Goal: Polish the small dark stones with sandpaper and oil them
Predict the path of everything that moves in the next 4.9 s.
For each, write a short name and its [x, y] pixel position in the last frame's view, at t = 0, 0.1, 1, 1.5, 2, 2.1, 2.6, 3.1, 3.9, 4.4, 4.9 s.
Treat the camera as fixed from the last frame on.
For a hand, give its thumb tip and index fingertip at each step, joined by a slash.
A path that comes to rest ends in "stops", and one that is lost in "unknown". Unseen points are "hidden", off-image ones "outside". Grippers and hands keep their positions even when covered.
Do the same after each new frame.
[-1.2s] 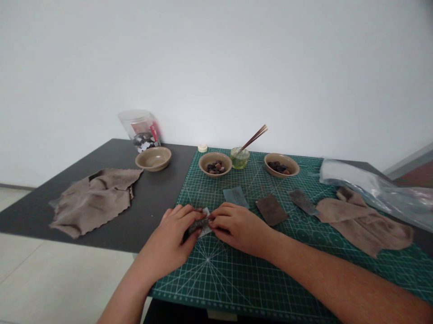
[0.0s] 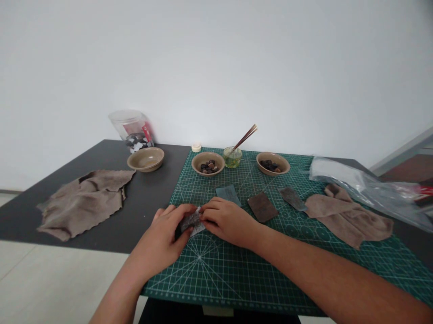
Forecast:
blue-gray sandpaper square: [194, 222] [194, 223] [195, 224] [194, 228] [195, 230] [194, 231] [196, 228] [194, 228] [195, 234] [195, 234] [195, 229]
small brownish stone: hidden hidden hidden hidden hidden hidden hidden hidden hidden [189, 218] [174, 212]
left hand: [188, 227]/[197, 213] [189, 227]/[196, 214] [183, 225]/[196, 217] [185, 229]/[196, 223] [187, 232]/[196, 221] [185, 230]/[196, 223] [183, 227]/[196, 221] [182, 227]/[195, 221] [190, 226]/[190, 222] [186, 223]/[187, 223] [177, 217]/[174, 212]
right hand: [204, 226]/[204, 227] [204, 226]/[204, 229] [205, 226]/[204, 227] [207, 221]/[205, 221] [198, 232]/[197, 232] [198, 230]/[199, 231] [201, 232]/[201, 234] [202, 241]/[204, 246] [193, 229]/[191, 227] [192, 225]/[189, 216] [186, 245]/[192, 216]

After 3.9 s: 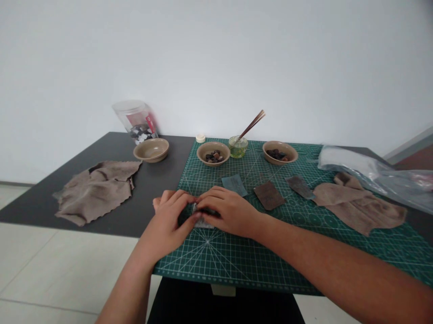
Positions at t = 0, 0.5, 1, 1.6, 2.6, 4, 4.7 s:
blue-gray sandpaper square: [202, 220] [202, 220] [203, 215] [204, 187] [204, 193] [208, 196] [210, 194]
small brownish stone: hidden [197, 204] [182, 199] [185, 198] [189, 196] [195, 200] [195, 197]
left hand: [198, 212]/[198, 208] [194, 209]/[195, 210] [185, 203]/[182, 199] [188, 204]/[184, 201] [194, 200]/[190, 198] [196, 204]/[192, 204] [195, 200]/[189, 197]
right hand: [201, 214]/[199, 212] [199, 211]/[196, 203] [194, 230]/[199, 203] [199, 198]/[201, 180] [193, 197]/[195, 188] [198, 194]/[197, 192] [199, 190]/[199, 188]

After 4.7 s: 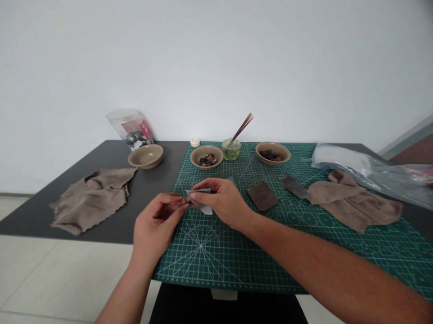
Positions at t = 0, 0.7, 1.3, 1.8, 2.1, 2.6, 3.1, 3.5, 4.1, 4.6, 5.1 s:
blue-gray sandpaper square: [200, 198] [194, 205] [195, 195] [198, 189] [196, 205] [196, 201] [194, 200] [196, 202] [199, 197] [196, 198] [193, 200]
small brownish stone: [187, 202] [184, 204] [181, 206] [184, 200] hidden hidden hidden hidden [181, 199] [169, 196] [178, 202]
left hand: [187, 205]/[181, 202] [186, 208]/[182, 209] [183, 209]/[177, 204] [186, 206]/[177, 197] [186, 209]/[185, 207] [188, 209]/[185, 208] [186, 206]/[181, 206] [187, 208]/[184, 208] [183, 205]/[175, 202] [173, 199]/[164, 196] [180, 207]/[173, 203]
right hand: [188, 195]/[190, 193] [182, 204]/[185, 199] [184, 198]/[188, 195] [188, 193]/[190, 189] [180, 204]/[187, 201] [183, 199]/[190, 197] [186, 203]/[184, 200] [187, 200]/[189, 197] [193, 188]/[194, 187] [192, 198]/[183, 198] [187, 209]/[183, 190]

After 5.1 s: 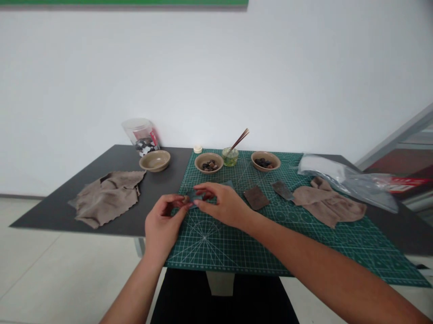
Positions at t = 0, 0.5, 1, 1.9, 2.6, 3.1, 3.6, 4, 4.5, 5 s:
small brownish stone: [187, 200] hidden hidden hidden [216, 142] [211, 145] [214, 150] [214, 150] [227, 167] [231, 165]
bunch of thin wooden sticks: [239, 141] [239, 141] [239, 141] [239, 141] [239, 141] [226, 140] [237, 139] [246, 134] [270, 152] [266, 156]
left hand: [189, 204]/[183, 201] [225, 226]/[222, 218] [193, 203]/[192, 204] [200, 202]/[200, 197] [220, 145]/[219, 139] [214, 148]/[213, 143] [220, 155]/[212, 148] [220, 155]/[214, 147] [232, 174]/[226, 164] [233, 173]/[235, 159]
right hand: [195, 205]/[191, 190] [246, 218]/[248, 212] [256, 222]/[249, 215] [253, 213]/[253, 206] [229, 156]/[242, 153] [224, 148]/[227, 142] [231, 140]/[231, 142] [239, 134]/[239, 136] [271, 147]/[268, 150] [274, 148]/[267, 153]

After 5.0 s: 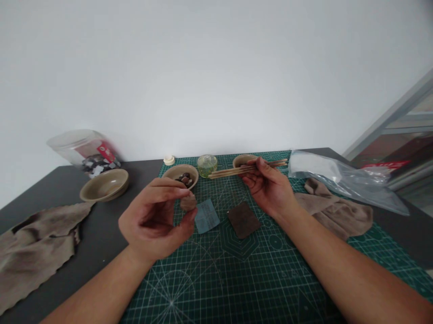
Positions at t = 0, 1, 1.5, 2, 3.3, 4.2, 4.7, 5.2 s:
small brownish stone: [188, 202] [180, 190] [202, 186] [204, 187] [178, 169] [175, 167] [176, 166] hidden
bunch of thin wooden sticks: [248, 168] [248, 173] [243, 175] [245, 174] [240, 153] [231, 148] [217, 141] [209, 150]
left hand: [198, 209]/[190, 195] [178, 184]/[189, 188] [208, 195]/[204, 180] [209, 197]/[201, 184] [185, 174]/[178, 166] [181, 172]/[176, 164] [180, 172]/[176, 165] [192, 180]/[191, 176]
right hand: [257, 157]/[249, 163] [258, 157]/[254, 164] [250, 166]/[244, 167] [249, 166]/[244, 165] [232, 152]/[230, 153] [223, 145]/[221, 150] [208, 142]/[210, 147] [199, 170]/[206, 162]

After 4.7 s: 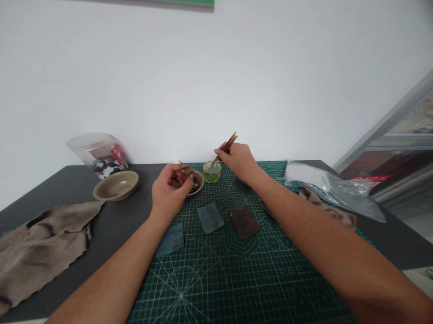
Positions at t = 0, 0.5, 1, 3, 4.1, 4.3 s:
bunch of thin wooden sticks: [224, 150] [217, 157] stops
handful of small dark stones: [194, 185] [194, 185] [194, 185] hidden [184, 180] [187, 179]
left hand: [192, 176]/[188, 170] [201, 184]/[200, 180] [197, 188]/[201, 177] [156, 167]/[167, 167] [173, 175]/[178, 172] [196, 188]/[197, 189]
right hand: [216, 150]/[217, 155] [209, 175]/[214, 168] [232, 185]/[232, 181] unknown

